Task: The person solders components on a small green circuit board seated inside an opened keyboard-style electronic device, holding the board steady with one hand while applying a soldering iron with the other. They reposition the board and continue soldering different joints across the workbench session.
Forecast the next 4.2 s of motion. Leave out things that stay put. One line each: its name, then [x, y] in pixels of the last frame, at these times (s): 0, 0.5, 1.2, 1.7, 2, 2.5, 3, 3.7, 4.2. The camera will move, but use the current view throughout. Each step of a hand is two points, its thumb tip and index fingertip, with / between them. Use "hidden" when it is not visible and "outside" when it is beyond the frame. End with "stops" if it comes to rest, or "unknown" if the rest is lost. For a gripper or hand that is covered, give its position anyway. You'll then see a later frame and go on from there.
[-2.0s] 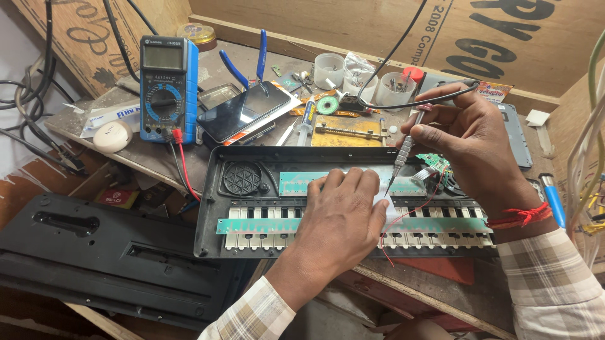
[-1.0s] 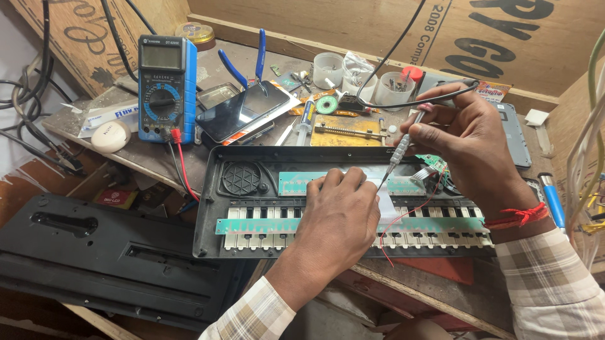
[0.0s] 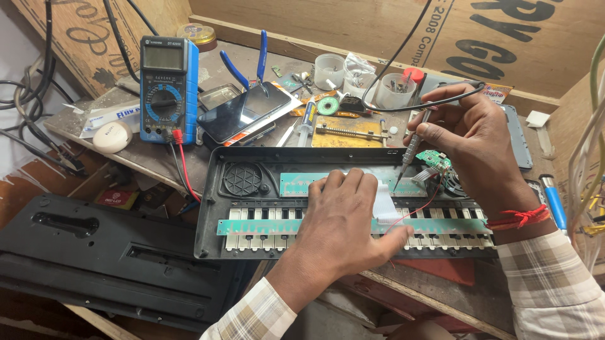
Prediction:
silver precision screwdriver with red cap: [412, 148] [408, 151] [403, 153] [395, 152] [391, 150] [385, 149] [395, 148] [402, 150] [386, 152]
left hand: [403, 233]/[370, 195] [406, 254]/[370, 187] [407, 253]/[371, 186] [407, 251]/[370, 181] [406, 250]/[370, 184] [405, 252]/[372, 187] [407, 251]/[374, 184] [412, 255]/[375, 187] [413, 256]/[377, 182]
right hand: [419, 128]/[424, 101] [414, 132]/[418, 106] [407, 141]/[408, 109] [399, 155]/[388, 109] [393, 155]/[385, 110] [385, 152]/[371, 107] [392, 145]/[396, 105] [400, 152]/[396, 105] [388, 161]/[371, 111]

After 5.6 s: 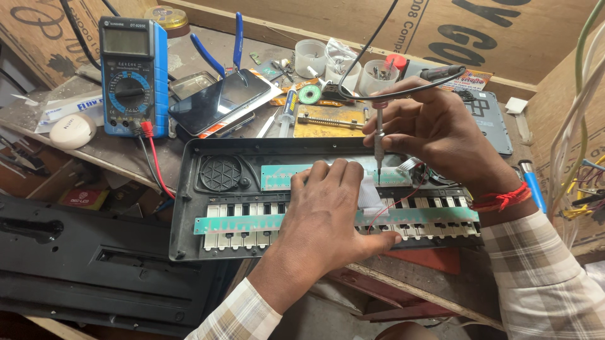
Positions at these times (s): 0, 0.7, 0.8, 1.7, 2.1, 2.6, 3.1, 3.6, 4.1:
right hand: [383, 145]/[377, 100] [370, 138]/[368, 95] [371, 137]/[372, 95] [387, 138]/[383, 92] [386, 146]/[373, 97] [384, 145]/[369, 97] [374, 136]/[370, 93] [376, 137]/[394, 99] [385, 128]/[389, 81]

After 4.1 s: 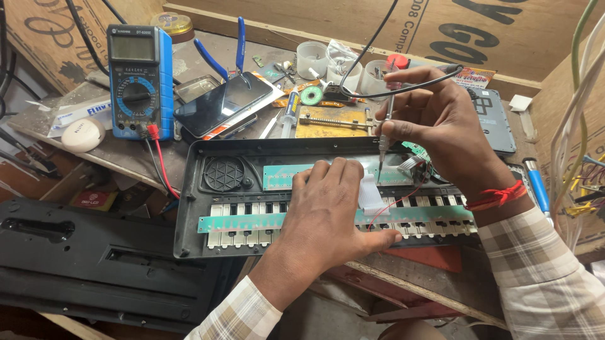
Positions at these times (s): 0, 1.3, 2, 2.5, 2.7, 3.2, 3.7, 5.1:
silver precision screwdriver with red cap: [386, 135] [379, 174] [373, 155] [377, 149] [390, 138] [388, 143] [377, 147] [373, 142]
left hand: [394, 242]/[357, 177] [380, 312]/[371, 282] [397, 307]/[374, 293] [397, 307]/[372, 297] [393, 305]/[370, 299] [389, 302]/[368, 300] [389, 303]/[368, 301] [159, 244]/[149, 246]
right hand: [386, 129]/[389, 81] [388, 172]/[366, 128] [386, 147]/[382, 101] [388, 140]/[390, 98] [398, 133]/[402, 92] [382, 141]/[379, 97] [372, 148]/[366, 107] [381, 134]/[389, 95]

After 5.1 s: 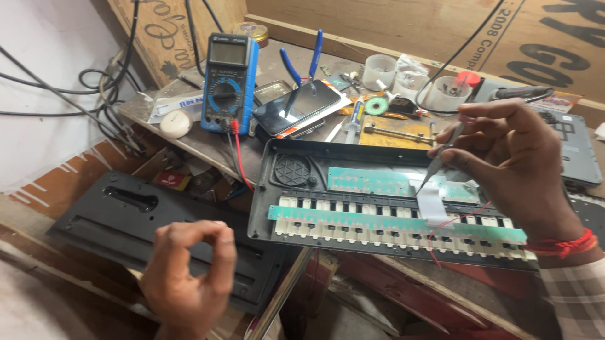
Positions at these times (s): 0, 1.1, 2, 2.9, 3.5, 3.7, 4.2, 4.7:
silver precision screwdriver with red cap: [441, 158] [453, 153] [449, 152] [444, 161] [442, 157] [441, 157] [444, 153] [449, 150]
black plastic keyboard back cover: [165, 238] [179, 230] [176, 222] stops
left hand: [230, 228]/[223, 228] [236, 313]/[242, 284] [242, 308]/[248, 291] [365, 274]/[341, 175] [362, 275]/[337, 182] [351, 271]/[316, 160] [355, 269]/[313, 150] [355, 267]/[316, 154]
right hand: [450, 151]/[463, 112] [455, 150]/[457, 137] [458, 145]/[476, 108] [450, 160]/[471, 120] [449, 156]/[473, 119] [449, 156]/[474, 118] [445, 154]/[470, 119] [453, 146]/[483, 115]

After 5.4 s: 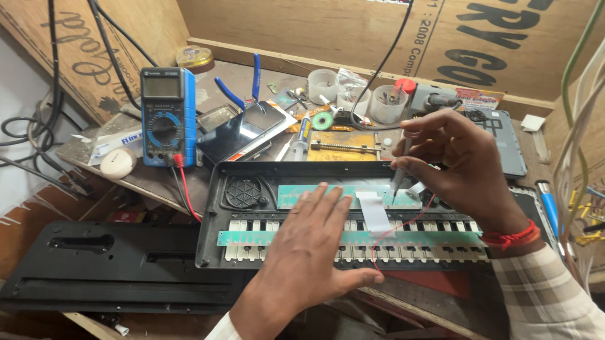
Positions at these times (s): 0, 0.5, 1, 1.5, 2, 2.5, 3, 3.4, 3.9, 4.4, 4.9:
silver precision screwdriver with red cap: [400, 170] [397, 174] [398, 162] [414, 157] [399, 161] [395, 163] [398, 164] [402, 170] [396, 164] [385, 166] [387, 165]
left hand: [379, 284]/[343, 194] [393, 284]/[373, 191] [399, 284]/[375, 196] [399, 281]/[383, 198] [401, 284]/[383, 209] [402, 285]/[383, 214] stops
right hand: [401, 162]/[405, 128] [400, 169]/[401, 140] [400, 166]/[384, 140] [420, 130]/[421, 108] [403, 140]/[403, 118] [391, 151]/[395, 117] [389, 158]/[399, 124] [387, 157]/[413, 133] [389, 159]/[397, 120] [391, 172]/[375, 126] [383, 163]/[379, 124]

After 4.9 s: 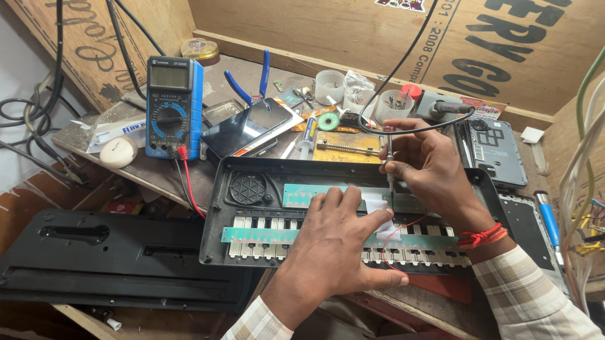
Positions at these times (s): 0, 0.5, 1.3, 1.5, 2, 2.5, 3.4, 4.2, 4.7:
silver precision screwdriver with red cap: [390, 168] [398, 170] [405, 174] [399, 167] [403, 176] [402, 191] [404, 187] [400, 168] [401, 168]
right hand: [386, 166]/[384, 127] [392, 163]/[399, 128] [390, 167]/[420, 132] [392, 167]/[401, 128] [413, 158]/[411, 145] [417, 168]/[405, 168] [421, 148]/[404, 170] [406, 158]/[401, 126] [391, 164]/[404, 130]

